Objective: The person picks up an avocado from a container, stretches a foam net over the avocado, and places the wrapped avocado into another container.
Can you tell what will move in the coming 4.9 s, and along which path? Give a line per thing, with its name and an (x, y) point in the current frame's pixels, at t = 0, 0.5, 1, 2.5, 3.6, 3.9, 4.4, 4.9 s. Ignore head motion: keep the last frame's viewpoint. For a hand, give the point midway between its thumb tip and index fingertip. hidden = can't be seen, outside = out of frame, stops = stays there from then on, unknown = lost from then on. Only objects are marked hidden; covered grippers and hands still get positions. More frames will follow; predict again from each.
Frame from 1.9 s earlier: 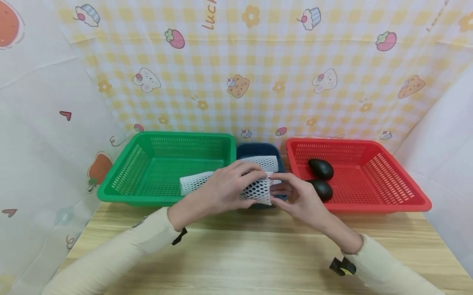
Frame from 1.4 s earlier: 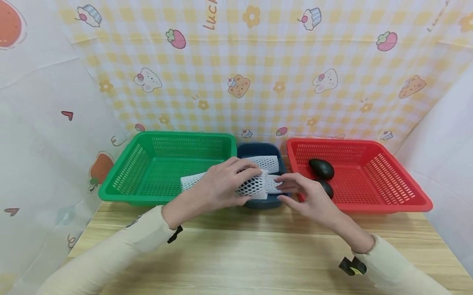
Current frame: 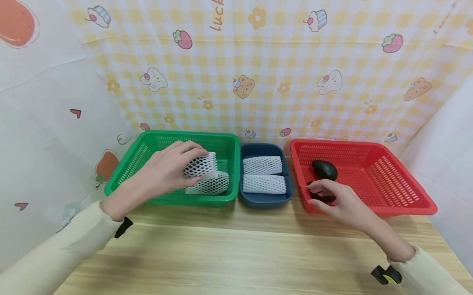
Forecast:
avocado wrapped in white foam net: (198, 166) (183, 184) stops
left hand: (202, 168) (178, 169) (179, 173) (227, 174) (262, 205) stops
right hand: (308, 197) (310, 198) (312, 200) (314, 214) (315, 214) (315, 214) (315, 214) (320, 205)

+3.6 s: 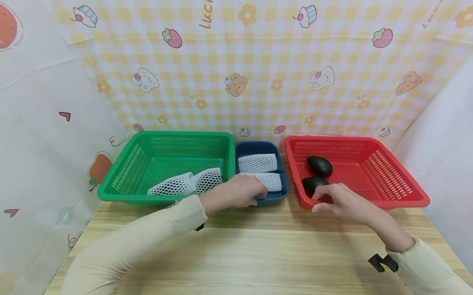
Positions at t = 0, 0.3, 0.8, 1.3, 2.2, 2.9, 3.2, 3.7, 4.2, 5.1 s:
dark avocado: (315, 186) (315, 186) (315, 186) (315, 186) (315, 186) (315, 187) (316, 187) (317, 181) (318, 172) (313, 166)
right hand: (310, 211) (310, 211) (310, 210) (315, 201) (314, 180) (311, 183) (312, 185) (316, 183) (318, 177) (312, 173)

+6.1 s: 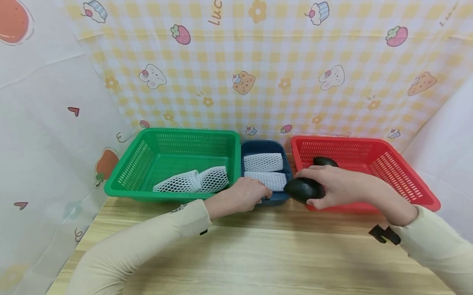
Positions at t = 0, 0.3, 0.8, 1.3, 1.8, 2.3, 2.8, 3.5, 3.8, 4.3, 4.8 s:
dark avocado: (303, 189) (298, 197) (287, 209) (281, 226) stops
white foam net sleeve: (268, 180) (268, 180) (268, 180) (268, 180) (268, 180) (268, 180) (268, 180) (268, 180) (281, 186) (280, 185) (273, 183)
left hand: (262, 201) (262, 202) (263, 201) (262, 201) (262, 202) (267, 192) (274, 187) (278, 185) (281, 183) stops
right hand: (300, 196) (294, 202) (284, 214) (280, 229) (279, 232) stops

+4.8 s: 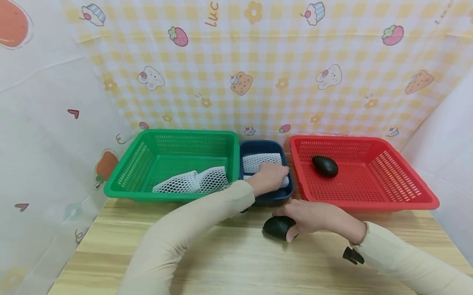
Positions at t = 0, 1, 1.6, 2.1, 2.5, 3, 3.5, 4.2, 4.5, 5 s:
white foam net sleeve: (269, 181) (270, 179) (263, 174) (236, 163) (233, 165) (239, 171) (247, 174) (255, 168) (258, 172) (257, 171)
left hand: (281, 180) (283, 179) (270, 170) (248, 161) (241, 163) (244, 168) (252, 174) (260, 170) (267, 172) (247, 176)
right hand: (278, 232) (277, 231) (277, 231) (277, 230) (277, 230) (271, 195) (269, 178) (274, 176) (273, 183) (279, 181)

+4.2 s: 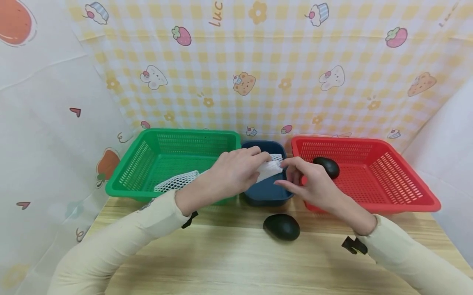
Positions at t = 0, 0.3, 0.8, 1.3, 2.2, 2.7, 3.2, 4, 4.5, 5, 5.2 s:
white foam net sleeve: (265, 170) (269, 173) (267, 174) (264, 175) (267, 168) (256, 172) (258, 175) (248, 173) (244, 174) stops
left hand: (263, 170) (269, 173) (250, 177) (241, 172) (243, 167) (230, 158) (228, 157) (225, 159) (225, 161) (227, 165) (226, 166)
right hand: (277, 177) (275, 184) (281, 182) (284, 181) (287, 173) (284, 190) (291, 198) (283, 195) (281, 227) (280, 231) (278, 231)

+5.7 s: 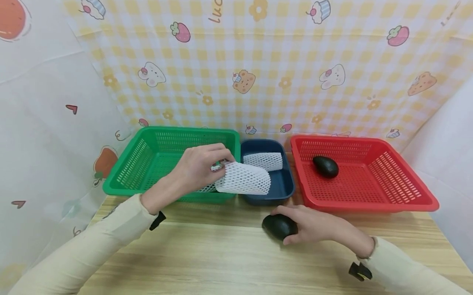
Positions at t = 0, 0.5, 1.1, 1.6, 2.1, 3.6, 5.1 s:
dark avocado: (279, 226) (280, 227) (282, 217) (286, 202) (288, 191) (278, 184) (272, 186)
white foam net sleeve: (243, 179) (243, 178) (242, 180) (243, 180) (244, 177) (256, 180) (263, 184)
left hand: (227, 167) (226, 166) (227, 166) (226, 165) (223, 164) (233, 166) (260, 183)
right hand: (275, 231) (274, 230) (277, 221) (281, 207) (286, 196) (276, 186) (274, 185)

